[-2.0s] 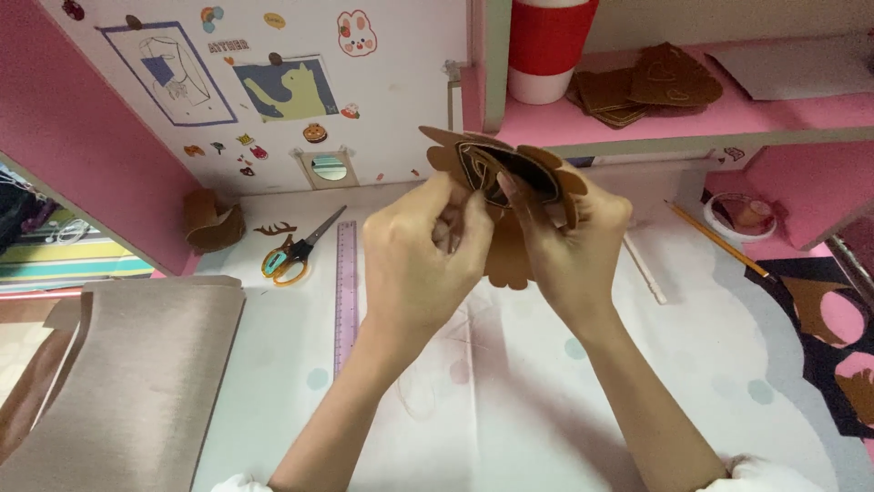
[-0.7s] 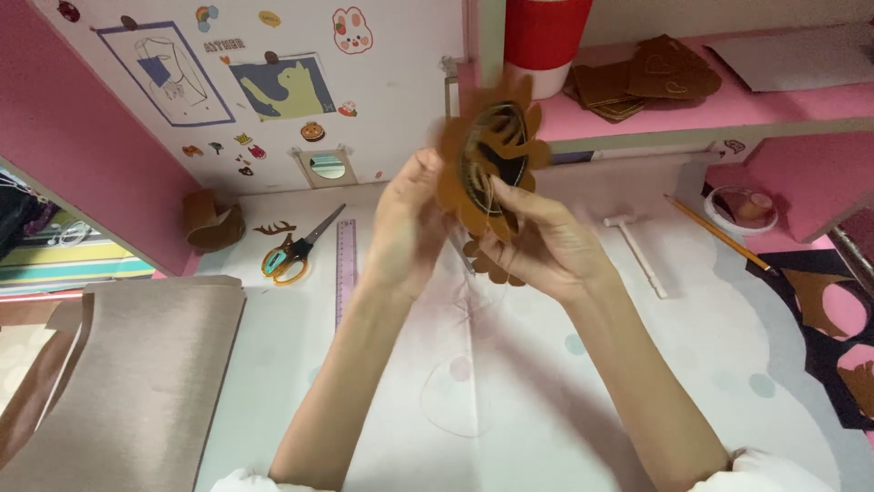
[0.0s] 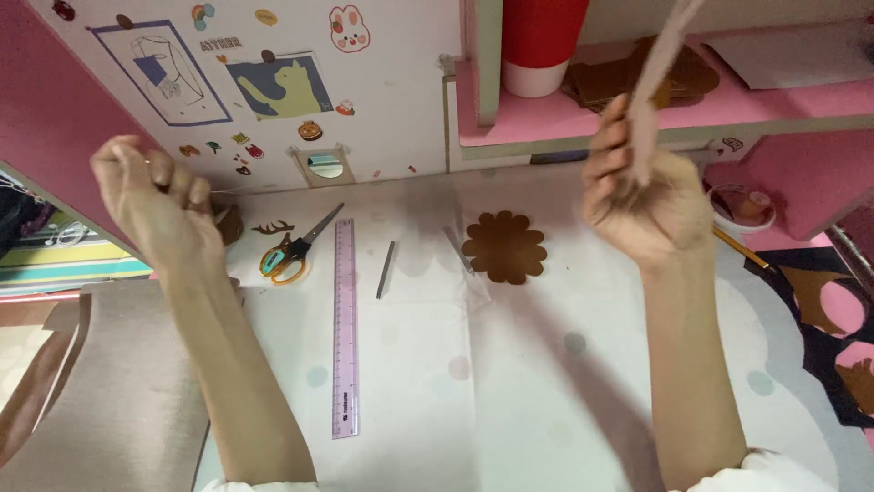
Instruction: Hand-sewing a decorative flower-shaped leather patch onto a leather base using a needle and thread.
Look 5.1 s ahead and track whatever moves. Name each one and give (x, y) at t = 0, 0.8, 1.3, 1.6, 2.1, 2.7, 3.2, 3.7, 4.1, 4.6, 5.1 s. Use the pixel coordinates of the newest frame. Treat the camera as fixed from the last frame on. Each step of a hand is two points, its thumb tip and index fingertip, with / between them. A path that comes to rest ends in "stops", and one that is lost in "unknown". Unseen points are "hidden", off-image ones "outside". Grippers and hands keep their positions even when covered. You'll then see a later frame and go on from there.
brown leather flower with black antler patch: (653, 90) (499, 150) (553, 130) (554, 131) (545, 138) (555, 148) (554, 149) (538, 159) (528, 160) stops
sewing needle with tan thread: (134, 144) (226, 141) (276, 140) (298, 137) (483, 179) (518, 196) (516, 197) (503, 197) hidden hidden hidden
left hand: (120, 145)/(139, 151) (463, 179)/(474, 174) (271, 140)/(279, 139) (293, 148)/(307, 150) (471, 184)/(479, 179) (501, 211)/(516, 208) (499, 212)/(515, 209) (484, 204)/(509, 207) (474, 198)/(491, 186) (461, 198)/(495, 191) (467, 198)/(499, 195)
right hand: (633, 159)/(618, 104) (489, 166)/(488, 167) (538, 141)/(542, 148) (541, 139)/(545, 146) (563, 212)/(528, 187) (543, 173)/(539, 201) (551, 177)/(540, 203) (532, 190)/(511, 201) (522, 189)/(513, 199) (524, 198)/(530, 235) (525, 197)/(526, 229)

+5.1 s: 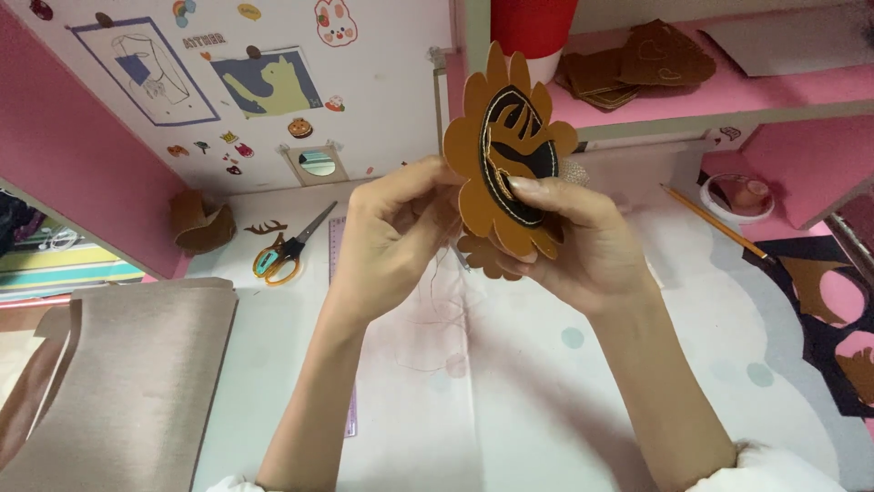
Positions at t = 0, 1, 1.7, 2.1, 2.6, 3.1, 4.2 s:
brown leather flower with black antler patch: (513, 154) (501, 148) (512, 147) (510, 137) (509, 147) (492, 149) (485, 190)
left hand: (457, 193)/(489, 189) (445, 184)/(462, 181) (456, 182)/(477, 183) (465, 184)/(488, 191) (465, 185)/(487, 174) (452, 176)/(475, 172) (429, 163)/(433, 142)
right hand: (515, 191)/(518, 224) (510, 159)/(517, 148) (515, 153)/(523, 145) (530, 131)/(521, 132) (516, 148)/(527, 167) (511, 159)/(506, 165) (484, 176)/(519, 187)

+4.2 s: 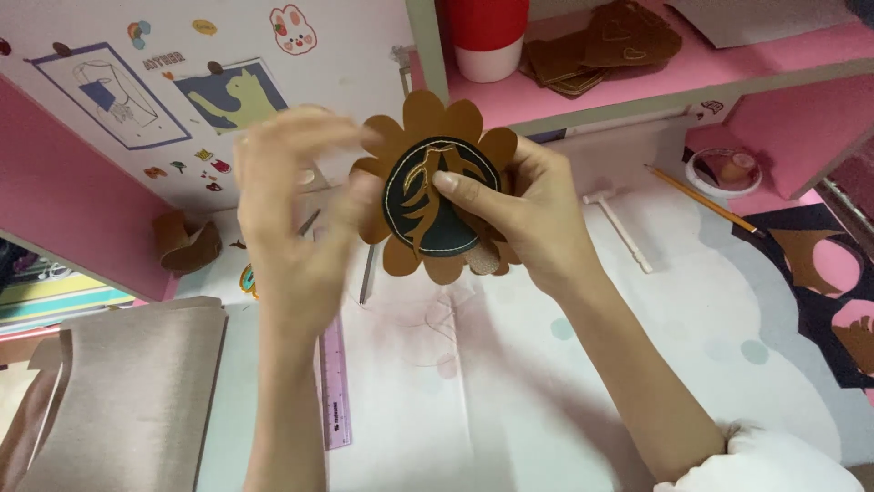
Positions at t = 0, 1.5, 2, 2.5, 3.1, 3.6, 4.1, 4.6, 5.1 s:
brown leather flower with black antler patch: (440, 191) (531, 122) (498, 163) (456, 161) (460, 168) (510, 125) (560, 150) (473, 168) (461, 170)
sewing needle with tan thread: hidden (308, 355) (277, 197) (368, 179) (431, 191) (425, 463) (437, 252) (421, 194) (410, 199)
left hand: (369, 171)/(371, 149) (128, 341)/(100, 350) (251, 199)/(248, 216) (402, 166)/(360, 187) (425, 203)/(432, 213) outside (424, 271)/(434, 269) (436, 192)/(440, 185) (438, 206)/(434, 196)
right hand: (437, 177)/(475, 184) (525, 117)/(550, 99) (500, 156)/(518, 129) (461, 178)/(466, 148) (448, 184)/(463, 176) (496, 135)/(503, 111) (542, 157)/(524, 163) (462, 175)/(477, 203) (441, 171)/(458, 191)

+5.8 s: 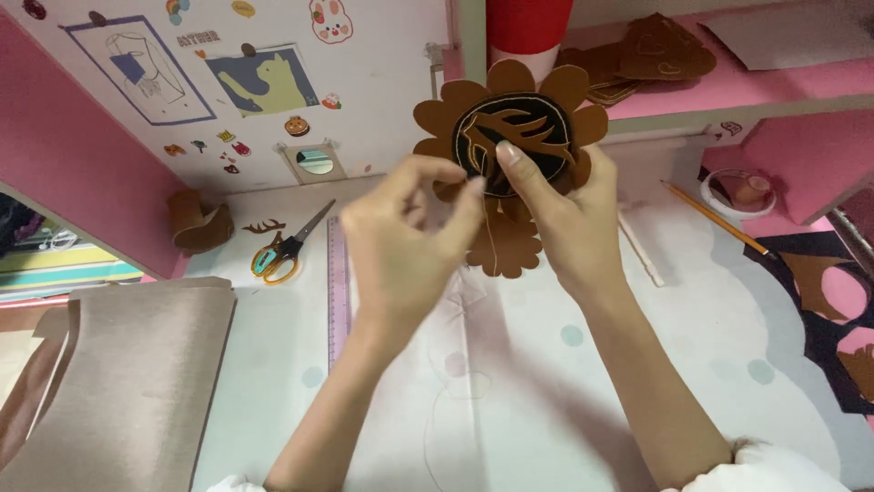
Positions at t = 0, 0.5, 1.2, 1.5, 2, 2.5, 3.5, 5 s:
brown leather flower with black antler patch: (512, 144) (480, 171) (499, 158) (488, 167) (497, 134) (502, 143) (491, 147) (496, 134)
sewing needle with tan thread: (478, 175) (452, 182) hidden hidden hidden (381, 151) (473, 182) (489, 171)
left hand: (470, 184)/(464, 176) (457, 195)/(453, 202) (413, 171)/(383, 194) (462, 179)/(434, 206) (410, 153)/(418, 169) (383, 168)/(424, 196) (453, 199)/(459, 204) outside
right hand: (498, 150)/(509, 138) (468, 175)/(474, 183) (493, 165)/(498, 176) (490, 172)/(497, 172) (501, 161)/(503, 160) (506, 177)/(514, 173) (505, 178)/(512, 164) (503, 169)/(507, 137)

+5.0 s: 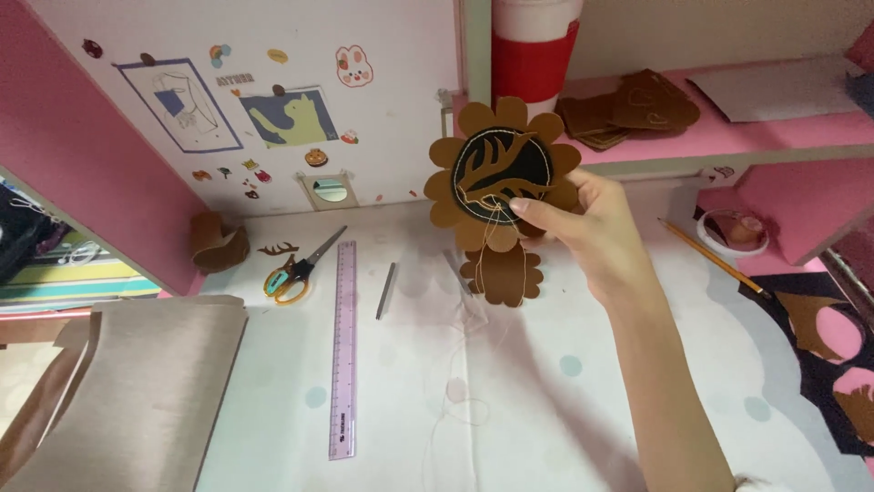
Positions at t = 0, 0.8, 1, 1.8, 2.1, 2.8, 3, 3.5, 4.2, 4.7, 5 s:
brown leather flower with black antler patch: (503, 174) (502, 173) (500, 173) (498, 182) (486, 184) (500, 186) (591, 148) (592, 151) (508, 182) (510, 180) (521, 175)
sewing needle with tan thread: (496, 206) (497, 205) (496, 205) (463, 202) (425, 186) (348, 155) (269, 142) (329, 159) (415, 199) (449, 199) (366, 171)
right hand: (508, 205)/(513, 176) (507, 203)/(511, 172) (506, 202)/(510, 170) (498, 208)/(499, 194) (488, 208)/(483, 215) (483, 201)/(494, 232) (560, 176)/(551, 182) (561, 189)/(562, 168) (494, 201)/(488, 195) (502, 207)/(505, 213) (498, 192)/(511, 201)

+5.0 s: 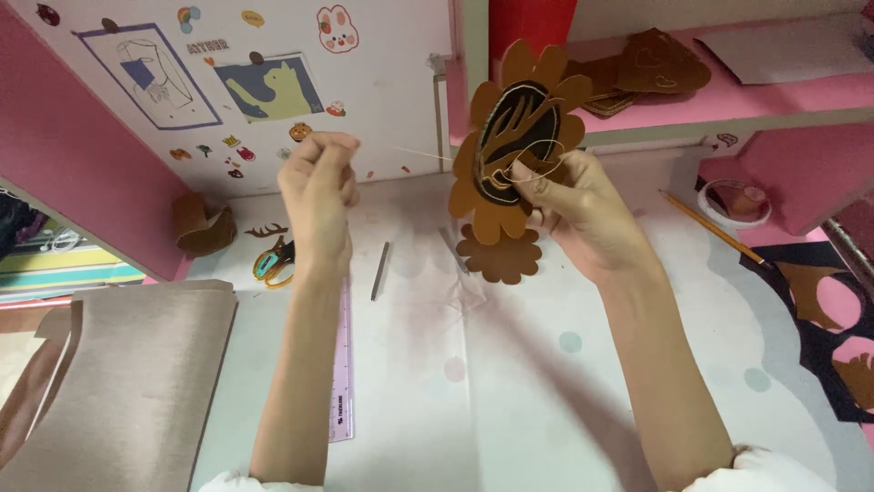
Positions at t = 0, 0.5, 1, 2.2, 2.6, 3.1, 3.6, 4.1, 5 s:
brown leather flower with black antler patch: (518, 142) (515, 141) (521, 137) (555, 140) (520, 155) (507, 146) (513, 146) (512, 147) (498, 148)
sewing needle with tan thread: (352, 144) (294, 142) (287, 141) (520, 194) (493, 195) hidden hidden hidden hidden
left hand: (349, 148)/(359, 146) (290, 150)/(299, 145) (280, 145)/(291, 141) (496, 208)/(515, 188) (469, 208)/(500, 203) (456, 212)/(482, 171) (465, 194)/(482, 196) (467, 196)/(489, 201) (439, 219)/(460, 152)
right hand: (494, 160)/(508, 171) (492, 159)/(507, 181) (507, 159)/(528, 179) (533, 166)/(516, 176) (519, 174)/(498, 173) (505, 186)/(497, 190) (513, 178)/(514, 207) (503, 170)/(523, 206) (492, 177)/(499, 170)

